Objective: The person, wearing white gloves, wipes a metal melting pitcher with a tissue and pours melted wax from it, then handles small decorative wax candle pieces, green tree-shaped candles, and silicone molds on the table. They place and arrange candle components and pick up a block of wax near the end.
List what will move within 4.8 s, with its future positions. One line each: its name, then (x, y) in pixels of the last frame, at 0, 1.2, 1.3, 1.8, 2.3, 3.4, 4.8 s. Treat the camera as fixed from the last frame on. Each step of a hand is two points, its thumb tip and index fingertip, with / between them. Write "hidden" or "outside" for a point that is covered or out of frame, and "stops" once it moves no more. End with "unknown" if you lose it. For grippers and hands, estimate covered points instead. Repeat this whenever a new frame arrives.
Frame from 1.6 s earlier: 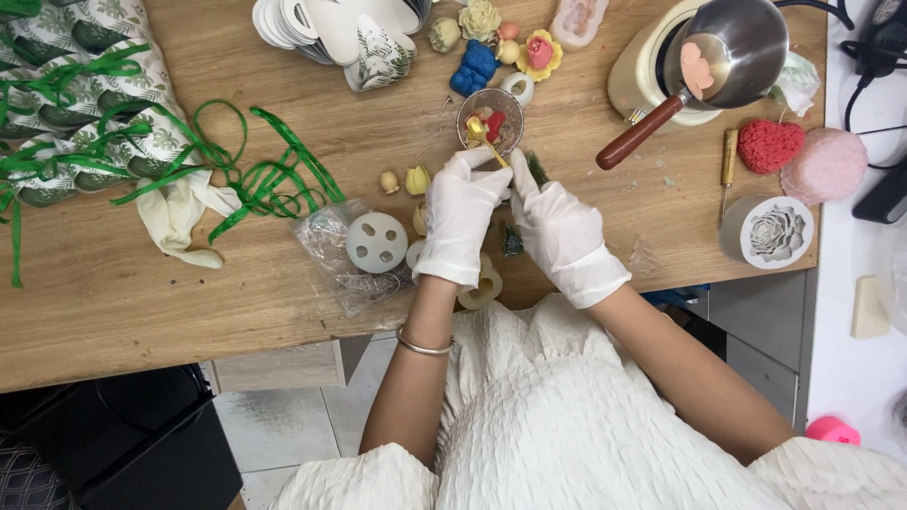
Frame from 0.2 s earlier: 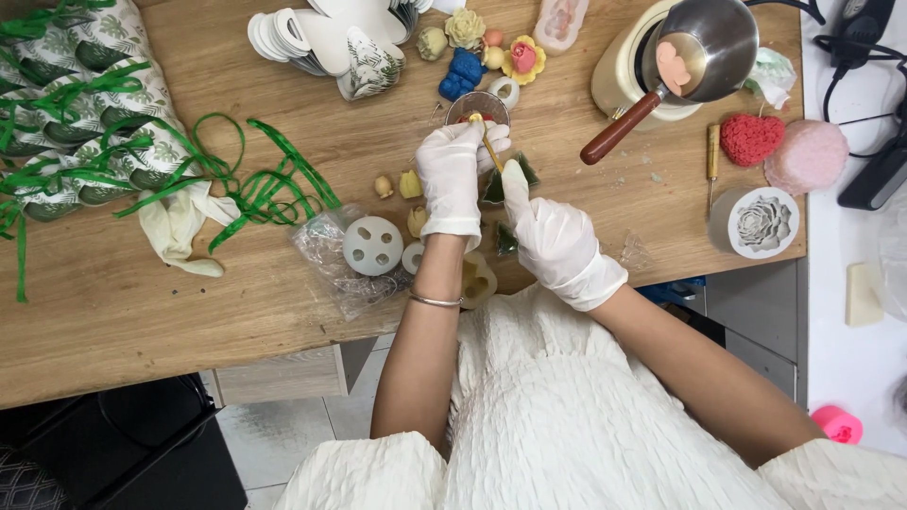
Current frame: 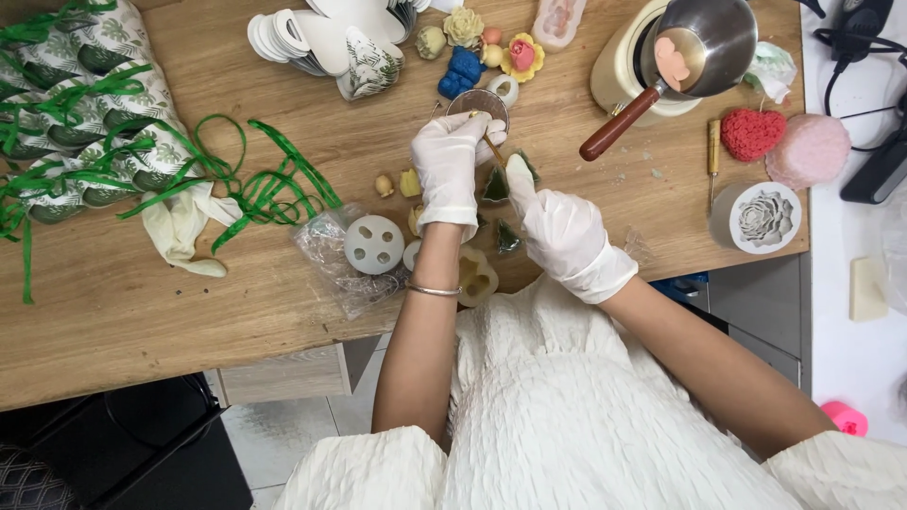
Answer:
small gold spoon: (496, 153) hidden hidden hidden (743, 217) stops
left hand: (483, 114)/(485, 113) (423, 90)/(472, 82) (412, 91)/(457, 66) (574, 207)/(451, 117) (823, 263)/(630, 166) (665, 269)/(662, 254) (652, 257)/(650, 249)
right hand: (539, 213)/(517, 158) (537, 201)/(545, 170) (546, 208)/(556, 173) (717, 270)/(733, 248) (741, 291)/(729, 248) (728, 80)/(746, 64) (698, 173)/(697, 168)

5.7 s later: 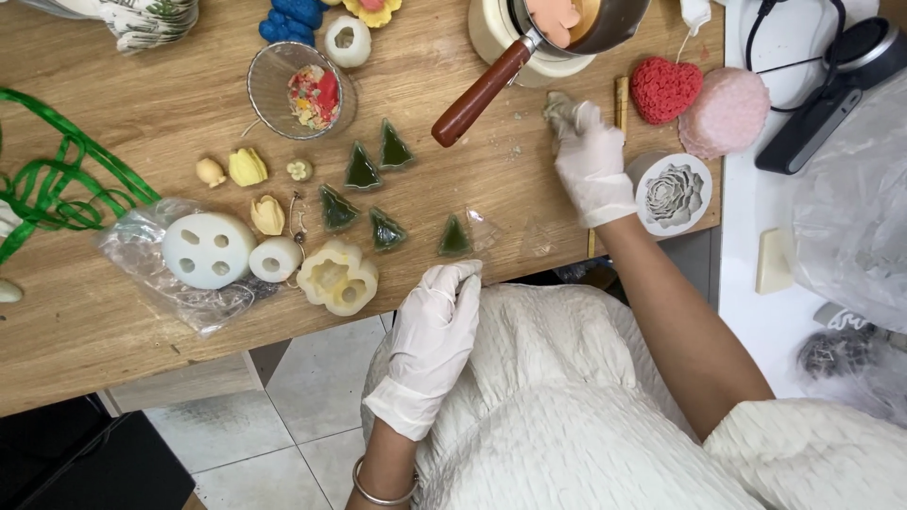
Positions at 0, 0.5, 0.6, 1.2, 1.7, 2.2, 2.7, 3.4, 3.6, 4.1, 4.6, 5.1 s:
small piece of tissue: (560, 112) (537, 102) (511, 115) (489, 126) (489, 157) (526, 134) (507, 120) (449, 180) (437, 187) (312, 145) (280, 77) (330, 91)
left hand: (473, 284)/(475, 270) (460, 285)/(462, 270) (459, 285)/(461, 270) (451, 293)/(451, 278) (444, 298)/(445, 281) (455, 293)/(454, 277) (452, 301)/(449, 282) (421, 226)/(417, 229) (385, 263)/(378, 257) (334, 181)/(319, 148) (292, 90)/(304, 86) (291, 95)/(284, 130)
right hand: (552, 119)/(554, 115) (539, 121)/(533, 116) (529, 138)/(519, 135) (523, 142)/(515, 137) (523, 154)/(490, 146) (538, 161)/(528, 158) (513, 143)/(513, 145) (480, 199)/(461, 192) (438, 195)/(441, 194) (330, 156)/(322, 144) (289, 107)/(278, 86) (326, 98)/(324, 80)

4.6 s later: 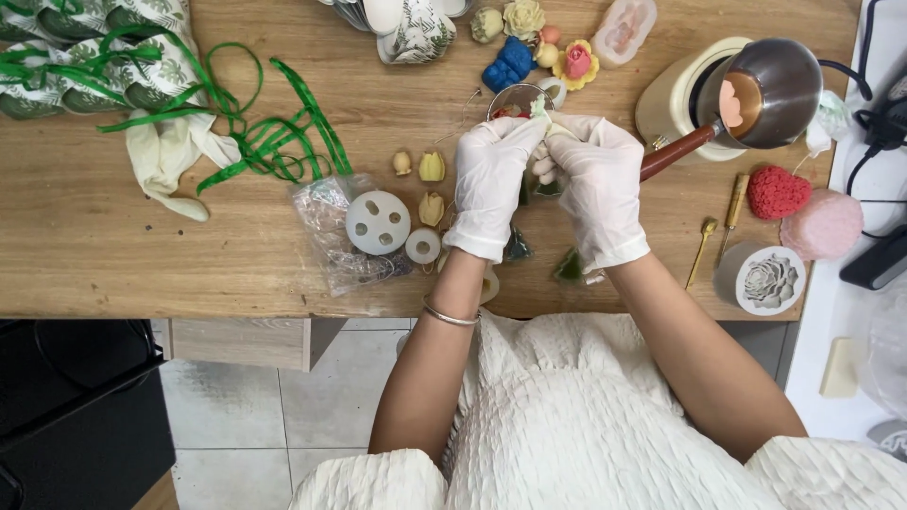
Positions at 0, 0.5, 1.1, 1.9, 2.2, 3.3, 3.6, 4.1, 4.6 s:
small piece of tissue: (540, 113) (556, 132) (546, 129) (681, 324) (718, 322) (651, 255) (688, 231) (697, 268) (613, 272)
green tree-shaped candle: (570, 266) (570, 266) (570, 266) (570, 266) (570, 266) (596, 260) (605, 243) (620, 212) (637, 180)
clear plastic tree-shaped mold: (607, 267) (607, 267) (607, 267) (607, 267) (607, 267) (607, 267) (683, 178) stops
left hand: (539, 124)/(545, 123) (519, 127)/(493, 151) (522, 137)/(486, 137) (620, 322)/(590, 326) (595, 322)/(578, 320) (596, 276)/(604, 237) (602, 268)/(613, 228) (634, 182)/(649, 156) (586, 331)/(570, 307)
right hand: (549, 136)/(539, 119) (563, 136)/(558, 122) (555, 147)/(546, 134) (695, 325)/(689, 311) (726, 326)/(718, 310) (654, 264)/(657, 255) (682, 234)/(684, 226) (690, 274)/(695, 261) (612, 281)/(608, 275)

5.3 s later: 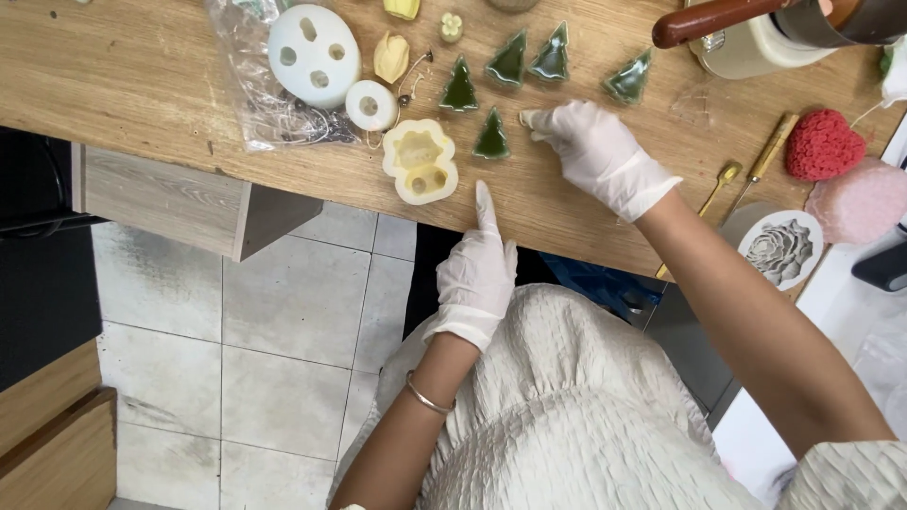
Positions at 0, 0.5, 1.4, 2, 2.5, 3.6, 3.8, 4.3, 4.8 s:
small piece of tissue: (531, 120) (520, 116) (547, 87) (543, 84) (521, 119) (556, 157) (556, 157) (580, 123) (533, 152)
left hand: (513, 244)/(469, 182) (521, 235)/(476, 174) (522, 208)/(473, 153) (509, 228)/(465, 169) (514, 227)/(472, 167) (700, 346)/(699, 338) (645, 278)/(639, 271) (506, 245)/(503, 222) (516, 213)/(489, 162)
right hand: (548, 147)/(525, 137) (542, 129)/(524, 126) (549, 103)/(543, 93) (544, 93)/(543, 89) (532, 128)/(526, 125) (670, 157)/(664, 101) (604, 168)/(603, 149) (578, 139)/(581, 129) (531, 161)/(532, 164)

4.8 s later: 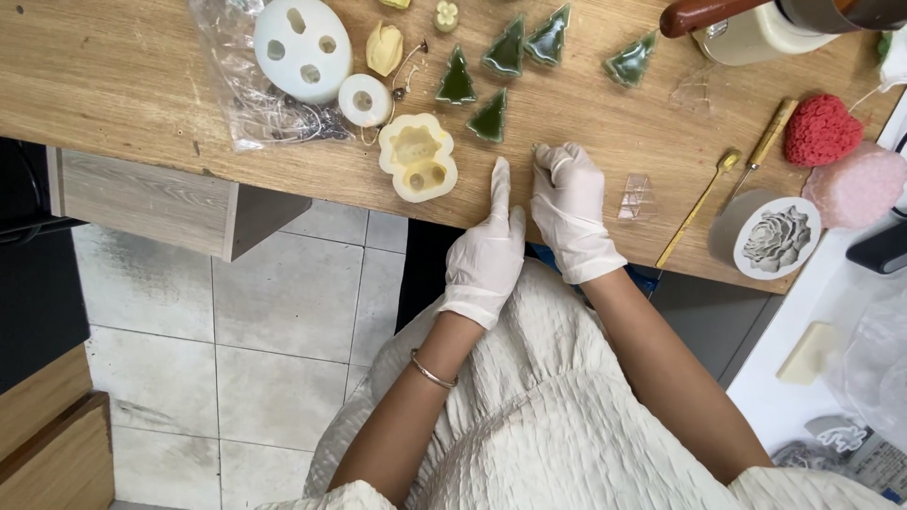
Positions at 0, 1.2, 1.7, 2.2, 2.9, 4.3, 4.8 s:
small piece of tissue: (540, 150) (526, 183) (513, 200) outside outside outside outside
left hand: (521, 213)/(493, 160) (502, 215)/(466, 158) (512, 206)/(486, 161) outside outside outside outside
right hand: (537, 159)/(538, 163) (529, 196)/(528, 184) (528, 205)/(523, 199) outside outside outside outside

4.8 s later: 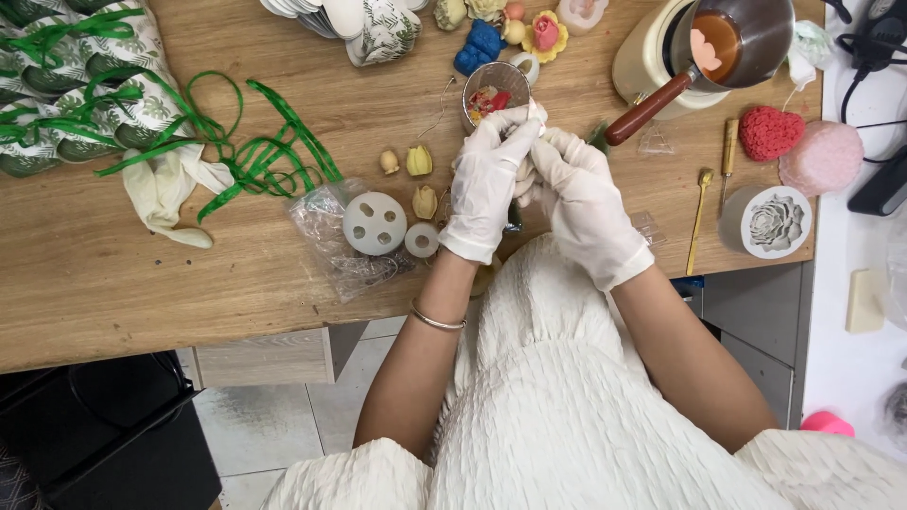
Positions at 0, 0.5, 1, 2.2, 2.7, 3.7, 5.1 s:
small piece of tissue: (536, 116) (530, 107) hidden (552, 162) (637, 220) (637, 220) hidden
left hand: (532, 121)/(538, 116) (529, 117)/(547, 113) (527, 100)/(545, 111) (490, 135)/(485, 93) (520, 274)/(528, 255) (523, 377)/(514, 370) (426, 215)/(428, 206)
right hand: (540, 143)/(520, 152) (521, 137)/(511, 112) (526, 135)/(515, 118) (553, 183)/(558, 191) (608, 254)/(614, 259) (629, 367)/(616, 364) (528, 235)/(524, 238)

